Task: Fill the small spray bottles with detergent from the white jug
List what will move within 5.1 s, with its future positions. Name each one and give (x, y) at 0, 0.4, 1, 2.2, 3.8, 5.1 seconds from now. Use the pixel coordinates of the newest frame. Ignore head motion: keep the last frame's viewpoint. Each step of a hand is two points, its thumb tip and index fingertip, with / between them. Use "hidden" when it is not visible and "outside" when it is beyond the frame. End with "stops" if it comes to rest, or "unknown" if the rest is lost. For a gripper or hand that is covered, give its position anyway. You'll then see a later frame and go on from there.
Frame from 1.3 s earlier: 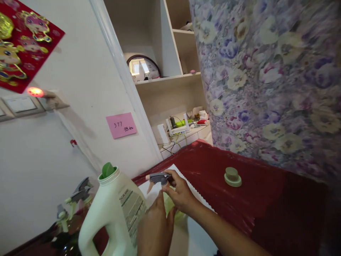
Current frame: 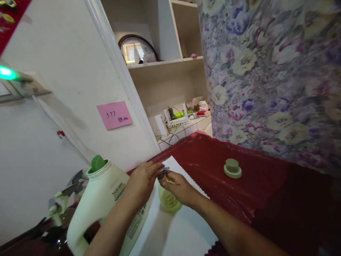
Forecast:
clear yellow spray bottle with gray trigger: (169, 198) (169, 197) (169, 197) (169, 197) (160, 164) (185, 150)
left hand: (159, 170)/(165, 165) (160, 169)/(165, 166) (159, 170)/(165, 167) (160, 169)/(165, 166) (172, 160)/(158, 154) (203, 209)/(203, 191)
right hand: (160, 182)/(159, 180) (160, 179)/(159, 180) (159, 183)/(160, 176) (161, 182)/(159, 176) (183, 163)/(181, 173) unknown

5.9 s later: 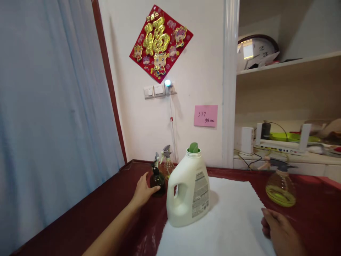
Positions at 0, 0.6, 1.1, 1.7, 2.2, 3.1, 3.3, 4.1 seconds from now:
dark green round bottle: (157, 183) (150, 180) (185, 190) (250, 208) (255, 212) (245, 211) stops
black pump head with tube: (155, 168) (143, 164) (179, 170) (239, 180) (246, 180) (192, 173) (184, 179) (161, 199)
right hand: (260, 208)/(263, 214) (262, 205)/(261, 210) (262, 200)/(261, 205) (239, 208)/(241, 189) (240, 209)/(241, 192) stops

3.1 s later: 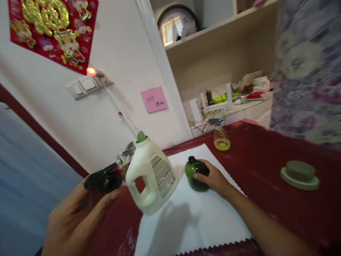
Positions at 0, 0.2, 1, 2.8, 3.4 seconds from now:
black pump head with tube: (104, 180) (107, 188) (117, 213) hidden hidden
white detergent jug: (151, 175) (151, 175) (151, 175) (142, 189) (140, 183)
right hand: (193, 175)/(195, 162) (194, 175)/(196, 162) (194, 174)/(196, 162) (191, 182)/(194, 157) (191, 183)/(194, 157)

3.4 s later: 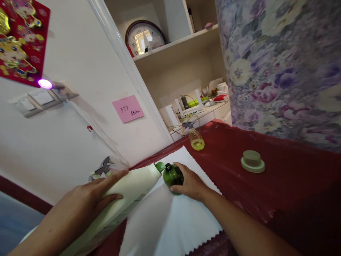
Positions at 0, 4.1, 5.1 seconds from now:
white detergent jug: (109, 206) (105, 200) hidden

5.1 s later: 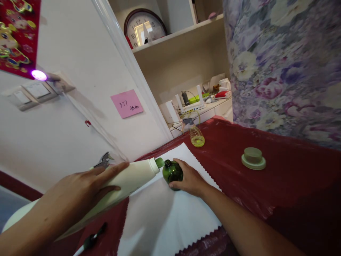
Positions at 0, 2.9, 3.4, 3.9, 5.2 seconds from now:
black pump head with tube: (93, 238) (93, 238) (93, 238) hidden (132, 152)
white detergent jug: hidden (120, 167) (135, 166) stops

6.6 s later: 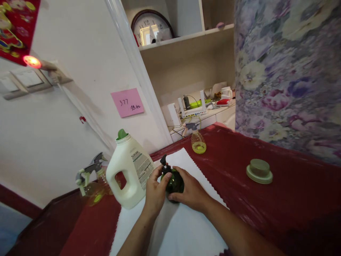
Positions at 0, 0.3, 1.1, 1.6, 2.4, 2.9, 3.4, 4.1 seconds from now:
dark green round bottle: (174, 185) (173, 188) (168, 183) (169, 183) (169, 184) (169, 184) (173, 184) (211, 149)
black pump head with tube: (165, 166) (166, 167) (164, 170) (164, 172) (162, 172) (162, 173) (163, 173) (212, 132)
left hand: (170, 171)/(167, 164) (170, 173)/(167, 164) (170, 180)/(164, 169) (171, 181)/(166, 171) (170, 182)/(163, 169) (170, 182)/(163, 169) (184, 192)/(168, 168) (173, 184)/(162, 172)
right hand: (170, 198)/(172, 166) (174, 179)/(175, 163) (164, 176)/(167, 169) (164, 177)/(169, 170) (163, 178)/(171, 173) (163, 177)/(171, 173) (163, 180)/(167, 174) (208, 133)/(211, 134)

